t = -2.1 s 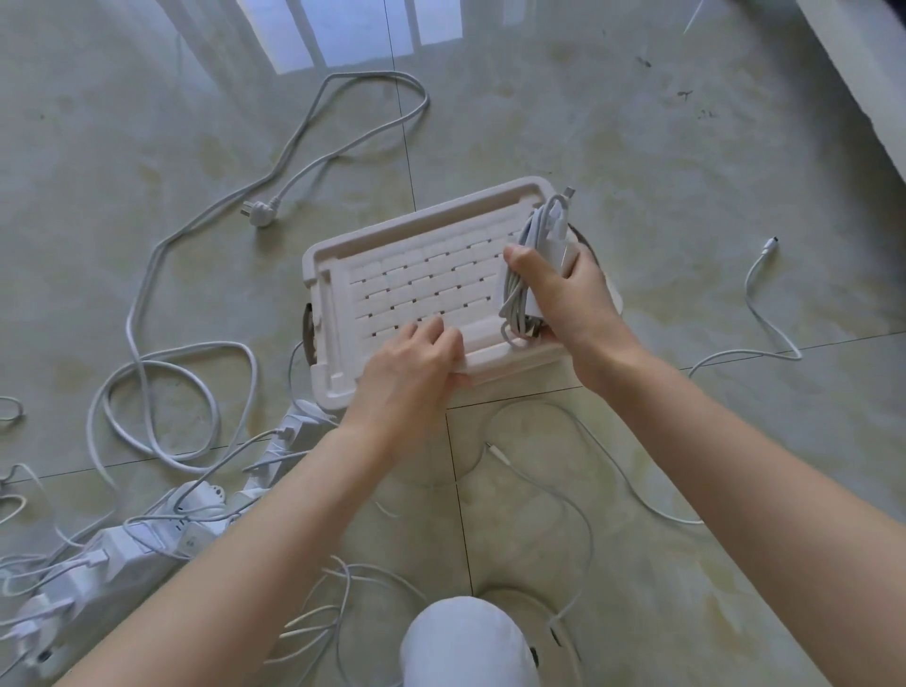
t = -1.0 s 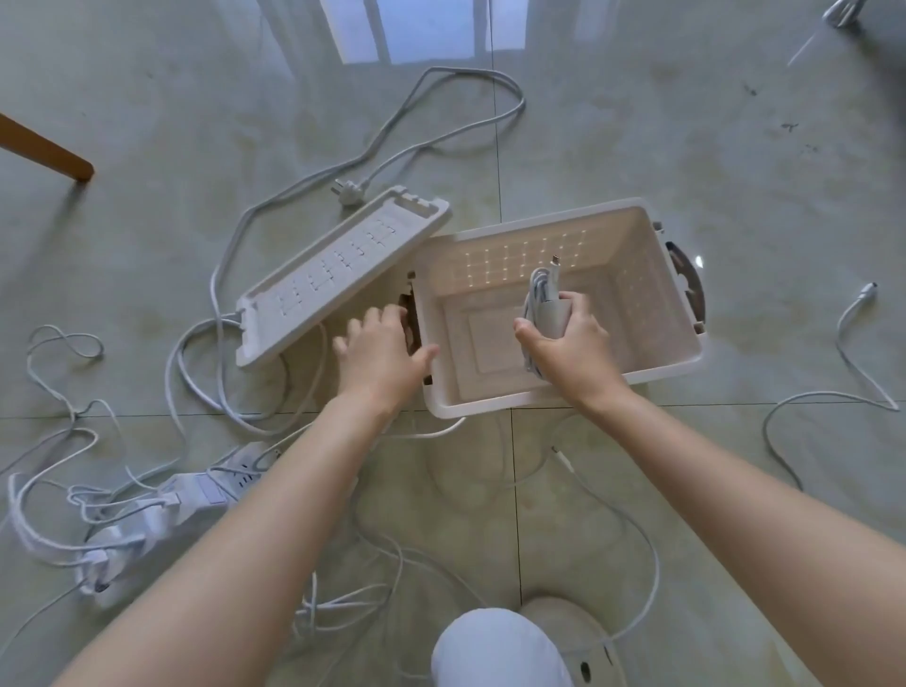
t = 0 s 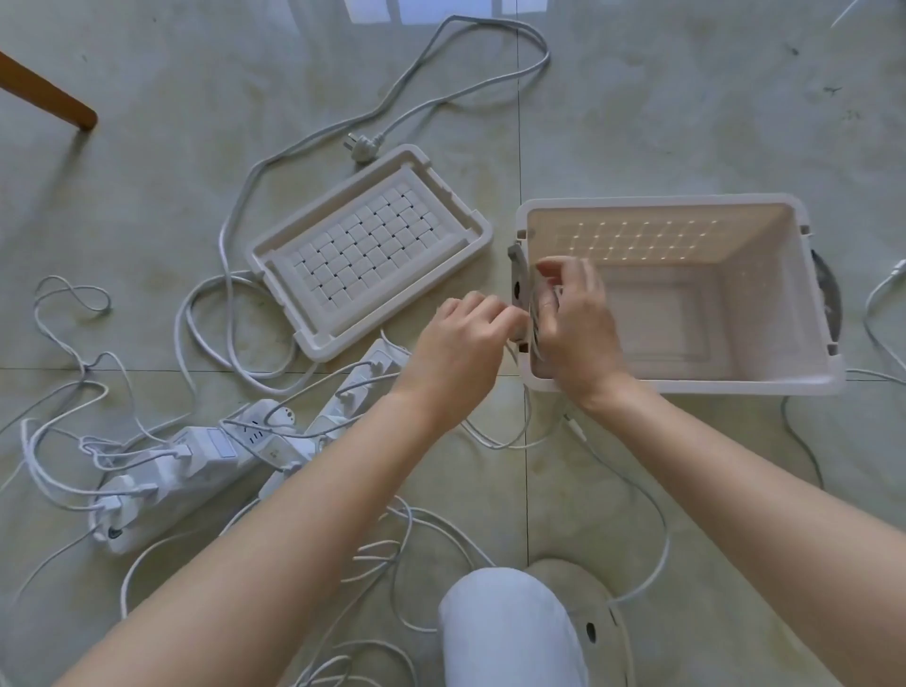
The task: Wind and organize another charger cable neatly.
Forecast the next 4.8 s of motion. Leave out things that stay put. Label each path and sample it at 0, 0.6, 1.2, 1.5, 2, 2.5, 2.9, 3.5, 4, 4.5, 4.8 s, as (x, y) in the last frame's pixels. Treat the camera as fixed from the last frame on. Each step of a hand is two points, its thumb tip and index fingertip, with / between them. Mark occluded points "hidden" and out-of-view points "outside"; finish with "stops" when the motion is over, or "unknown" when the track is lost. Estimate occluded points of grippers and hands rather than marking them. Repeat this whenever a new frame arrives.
white charger with long cable: (379, 360) (379, 360) (379, 360) (381, 369) (378, 371) (373, 330) (380, 331) (272, 291) (3, 382) hidden hidden
left hand: (479, 342)/(513, 322) (362, 438)/(331, 405) (330, 384)/(333, 402) (361, 406)/(344, 368) (353, 394)/(346, 392) (355, 394)/(354, 394) (362, 398)/(354, 394) (177, 410)/(283, 356) unknown
right hand: (544, 275)/(542, 262) (403, 397)/(395, 349) (362, 351)/(339, 349) (376, 389)/(356, 366) (369, 384)/(368, 382) (363, 348)/(335, 333) (374, 339)/(347, 335) (263, 317)/(191, 271) outside unknown

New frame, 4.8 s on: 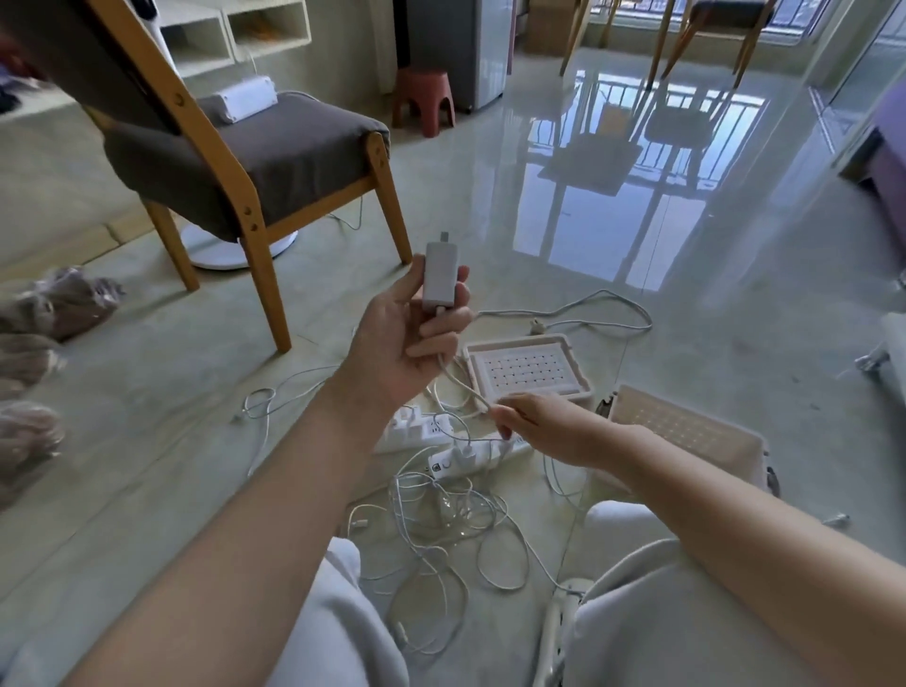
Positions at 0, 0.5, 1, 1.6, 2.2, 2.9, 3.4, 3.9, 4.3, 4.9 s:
white charger with long cable: (440, 275) (424, 406) (412, 363) (404, 453) (416, 444) (423, 461) (402, 455) (401, 425) (405, 393) (408, 486)
left hand: (426, 260)/(470, 276) (442, 389)/(430, 414) (397, 338)/(436, 359) (422, 464)/(396, 456) (422, 408)/(411, 432) (435, 425)/(443, 460) (420, 462)/(397, 461) (408, 405)/(383, 415) (383, 370)/(424, 390) (435, 451)/(422, 483)
right hand: (488, 409)/(510, 440) (474, 423)/(455, 404) (422, 456)/(420, 490) (471, 439)/(486, 451) (428, 488)/(416, 484) (440, 486)/(476, 500) (451, 451)/(474, 464) (418, 487)/(407, 463) (407, 528)/(401, 525) (443, 490)/(475, 509)

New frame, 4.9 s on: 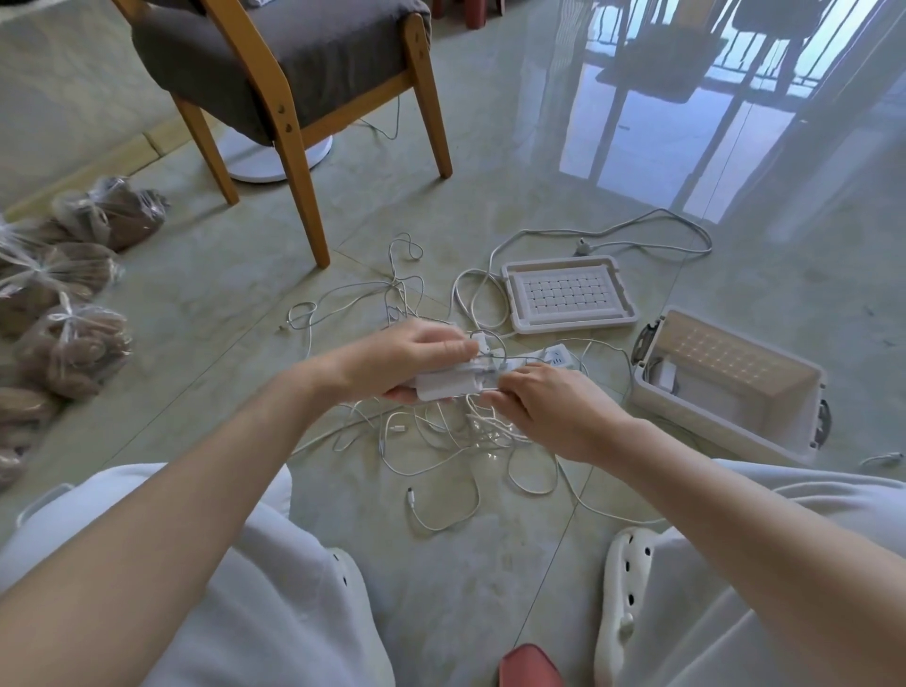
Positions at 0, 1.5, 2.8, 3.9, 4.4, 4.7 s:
white charger with long cable: (447, 381) (474, 301) (474, 359) (420, 298) (472, 323) (483, 344)
left hand: (477, 347)/(462, 377) (447, 273)/(491, 299) (489, 368)/(483, 338) (406, 285)/(435, 290) (451, 287)/(483, 318) (469, 310)/(495, 346)
right hand: (482, 388)/(512, 408) (462, 409)/(456, 409) (503, 366)/(518, 383) (501, 475)/(483, 477) (479, 393)/(494, 381) (501, 386)/(504, 373)

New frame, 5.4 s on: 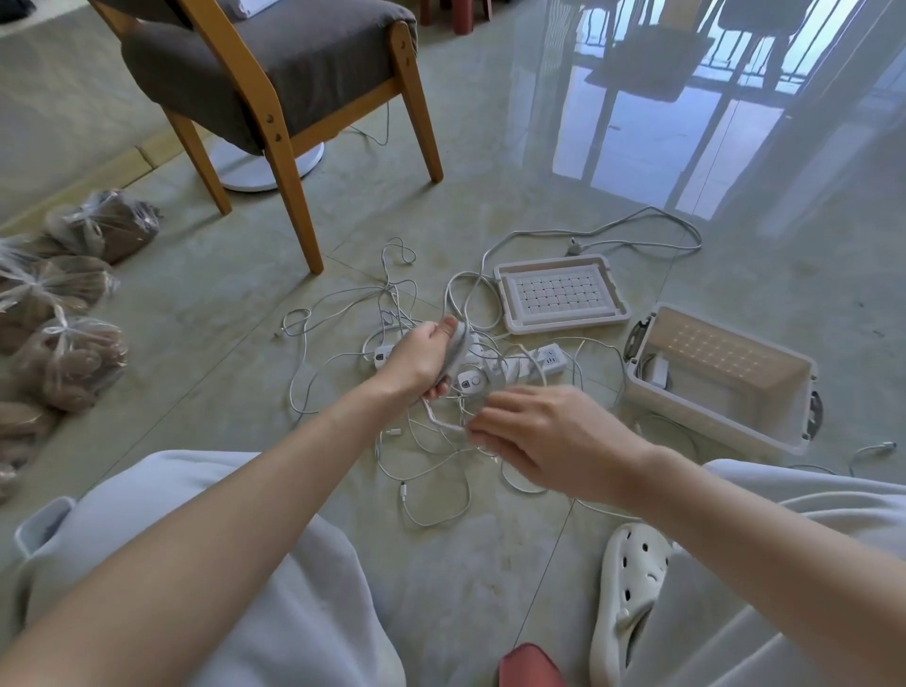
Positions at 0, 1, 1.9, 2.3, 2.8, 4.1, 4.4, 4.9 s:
white charger with long cable: (452, 347) (478, 313) (484, 337) (462, 335) (410, 322) (446, 329) (460, 317) (487, 402)
left hand: (451, 313)/(455, 343) (459, 289)/(499, 313) (458, 298)/(506, 333) (438, 297)/(488, 321) (384, 290)/(425, 321) (426, 289)/(463, 325) (444, 296)/(483, 310) (517, 360)/(518, 392)
right hand: (472, 428)/(476, 434) (483, 381)/(464, 384) (499, 415)/(474, 394) (555, 335)/(554, 337) (583, 441)/(518, 446) (543, 402)/(523, 363) (469, 435)/(476, 386) (512, 396)/(513, 397)

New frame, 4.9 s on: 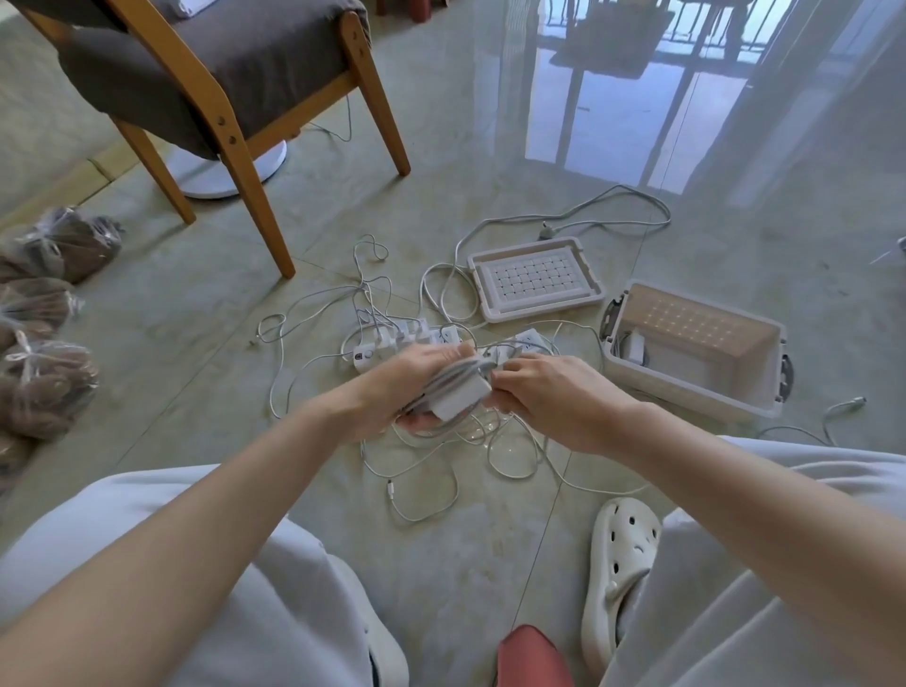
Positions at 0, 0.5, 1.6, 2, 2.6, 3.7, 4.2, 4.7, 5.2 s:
white charger with long cable: (456, 392) (452, 371) (430, 310) (437, 338) (407, 340) (441, 345) (431, 329) (440, 338) (435, 318)
left hand: (480, 348)/(486, 380) (464, 369)/(449, 363) (420, 301)/(442, 299) (431, 311)/(461, 331) (417, 301)/(435, 340) (449, 342)/(427, 335) (436, 322)/(414, 315) (421, 304)/(431, 326) (418, 297)/(453, 314)
right hand: (479, 384)/(483, 385) (487, 366)/(517, 388) (463, 396)/(474, 411) (482, 375)/(491, 396) (464, 432)/(455, 436) (474, 356)/(497, 379) (476, 346)/(475, 361) (440, 420)/(435, 402) (450, 409)/(438, 409)

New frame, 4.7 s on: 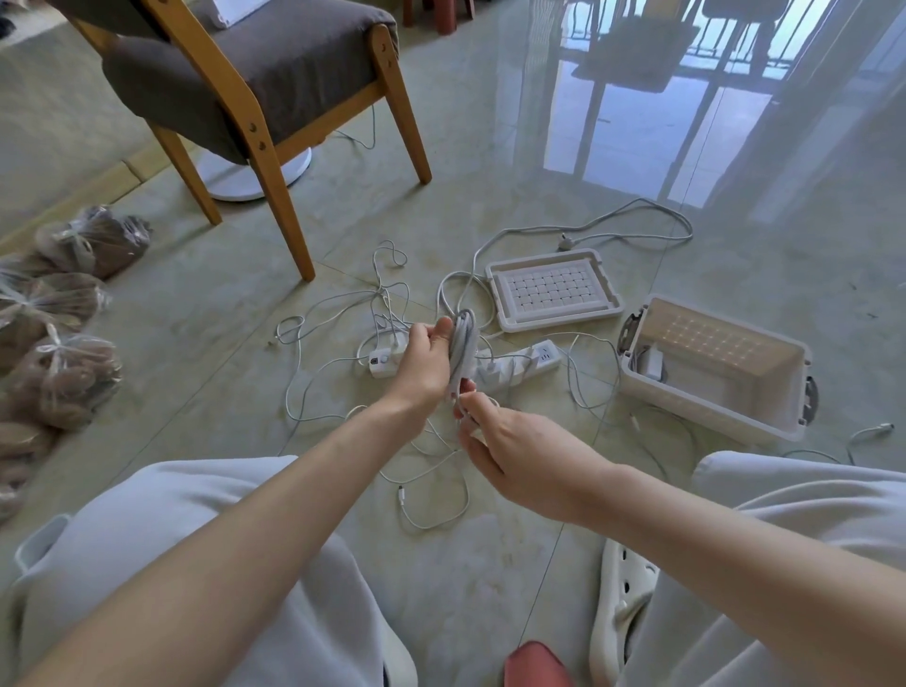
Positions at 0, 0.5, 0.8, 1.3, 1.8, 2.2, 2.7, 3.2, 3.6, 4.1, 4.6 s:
white charger with long cable: (462, 347) (458, 327) (441, 333) (424, 408) (431, 345) (453, 322) (429, 320) (448, 337) (442, 325) (456, 335) (448, 351)
left hand: (444, 313)/(452, 335) (441, 307)/(477, 324) (434, 309)/(466, 325) (459, 360)/(454, 390) (428, 316)/(410, 332) (441, 301)/(435, 314) (424, 297)/(414, 311) (447, 321)/(431, 323) (435, 304)/(425, 315) (424, 292)/(475, 316) (426, 295)/(472, 342)
right hand: (460, 429)/(454, 411) (470, 419)/(458, 418) (479, 406)/(480, 418) (475, 370)/(511, 388) (482, 344)/(467, 354) (454, 401)/(436, 413) (545, 334)/(522, 354) (546, 330)/(528, 350) (489, 383)/(474, 398) (480, 419)/(464, 428) (480, 393)/(514, 395)

